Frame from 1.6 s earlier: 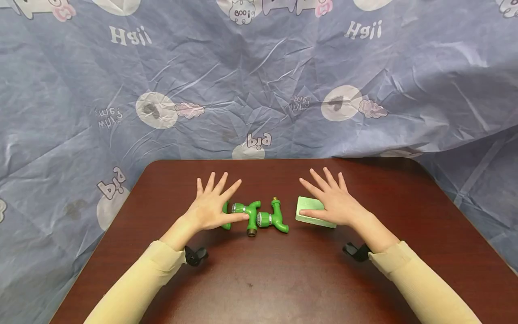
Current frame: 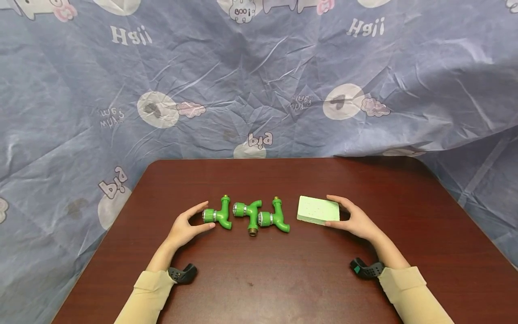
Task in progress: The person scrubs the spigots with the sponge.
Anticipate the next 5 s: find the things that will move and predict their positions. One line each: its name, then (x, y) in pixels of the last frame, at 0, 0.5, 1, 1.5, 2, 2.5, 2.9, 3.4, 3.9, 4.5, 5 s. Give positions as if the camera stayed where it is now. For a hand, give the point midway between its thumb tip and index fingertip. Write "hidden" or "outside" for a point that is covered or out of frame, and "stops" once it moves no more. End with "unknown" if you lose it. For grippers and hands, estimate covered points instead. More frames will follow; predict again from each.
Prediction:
green spigot: (222, 214) (221, 215) (220, 214) (223, 202) (244, 191) (264, 186) (266, 191) (262, 195) (262, 198) (269, 203) (264, 198)
pale green sponge: (318, 211) (318, 210) (317, 211) (321, 198) (311, 183) (299, 178) (294, 186) (292, 187) (291, 186) (290, 186) (294, 189)
left hand: (216, 214) (220, 216) (217, 215) (220, 205) (239, 193) (257, 187) (263, 192) (266, 195) (266, 196) stops
right hand: (333, 210) (332, 213) (330, 212) (335, 199) (326, 186) (315, 181) (310, 189) stops

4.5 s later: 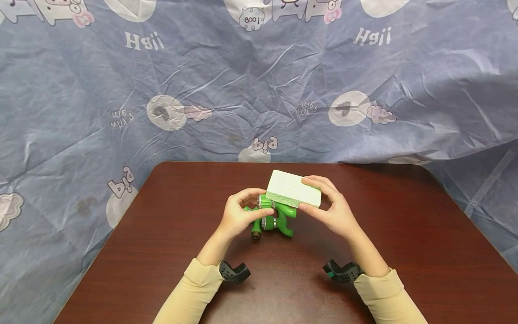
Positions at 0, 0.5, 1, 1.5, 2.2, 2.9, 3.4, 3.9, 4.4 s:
green spigot: (273, 204) (267, 200) (273, 194) (270, 189) (272, 191) (274, 195) (270, 203) (261, 201) (261, 199)
pale green sponge: (294, 189) (297, 192) (303, 184) (307, 185) (308, 187) (307, 181) (293, 186) (290, 189) (288, 190)
left hand: (274, 202) (272, 201) (268, 196) (264, 194) (265, 194) (267, 196) (268, 194) stops
right hand: (309, 194) (311, 196) (316, 190) (321, 191) (321, 192) (322, 186) (306, 193) (300, 195) (297, 198)

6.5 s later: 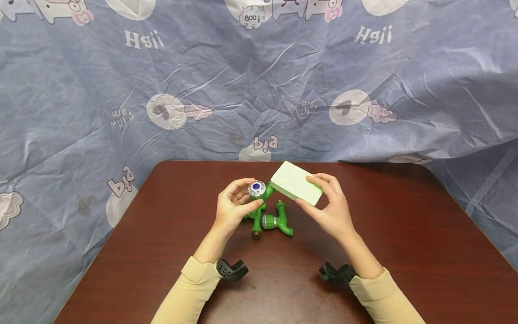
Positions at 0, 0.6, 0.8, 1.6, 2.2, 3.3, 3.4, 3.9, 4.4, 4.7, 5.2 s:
pale green sponge: (296, 184) (298, 182) (300, 181) (292, 195) (298, 190) (290, 196) (290, 196) (290, 197) (291, 195) (296, 194) (299, 187)
left hand: (263, 192) (268, 196) (265, 193) (258, 187) (256, 185) (261, 192) (261, 191) (260, 187) (259, 187) (255, 185) (261, 188)
right hand: (308, 191) (309, 189) (311, 188) (304, 201) (312, 196) (303, 204) (303, 203) (303, 205) (304, 203) (309, 201) (313, 197)

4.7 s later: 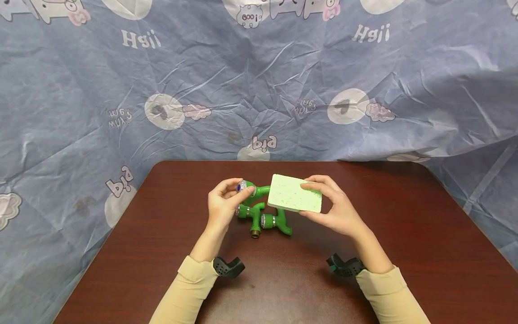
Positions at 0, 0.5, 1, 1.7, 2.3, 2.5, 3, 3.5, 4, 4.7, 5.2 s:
green spigot: (258, 192) (261, 196) (268, 198) (272, 199) (266, 193) (262, 191) (261, 184) (258, 182) (248, 178) (255, 184) (254, 192)
pale green sponge: (295, 193) (297, 187) (299, 185) (299, 186) (296, 192) (290, 197) (291, 202) (288, 205) (292, 206) (289, 202) (285, 206)
left hand: (253, 185) (259, 188) (265, 198) (265, 198) (261, 191) (260, 190) (254, 186) (249, 183) (239, 178) (247, 181) (252, 184)
right hand: (307, 201) (311, 196) (312, 194) (313, 195) (309, 201) (305, 205) (304, 208) (300, 211) (305, 212) (302, 209) (299, 211)

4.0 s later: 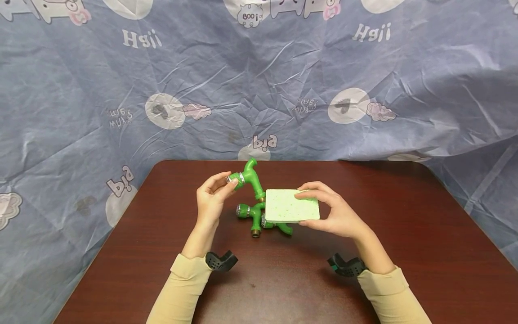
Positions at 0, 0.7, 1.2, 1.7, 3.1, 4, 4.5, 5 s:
green spigot: (248, 177) (255, 183) (254, 192) (255, 197) (263, 203) (256, 209) (250, 207) (247, 207)
pale green sponge: (292, 205) (289, 202) (286, 205) (287, 200) (290, 188) (294, 189) (287, 202) (286, 208)
left hand: (239, 177) (247, 181) (252, 183) (259, 189) (271, 201) (265, 193) (257, 189) (253, 190)
right hand: (305, 211) (302, 208) (299, 210) (299, 207) (302, 197) (307, 196) (300, 206) (300, 212)

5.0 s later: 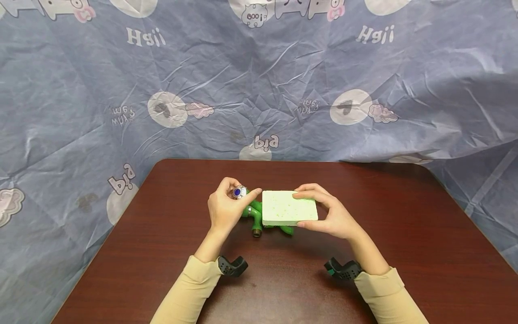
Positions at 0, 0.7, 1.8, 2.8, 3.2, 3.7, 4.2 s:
green spigot: (249, 206) (254, 197) (251, 192) (225, 188) (225, 199) (224, 203) (225, 205)
pale green sponge: (289, 208) (292, 205) (282, 205) (305, 187) stops
left hand: (256, 190) (260, 191) (261, 188) (222, 186) (221, 195) (218, 199) (218, 203)
right hand: (302, 212) (304, 209) (296, 210) (320, 193) stops

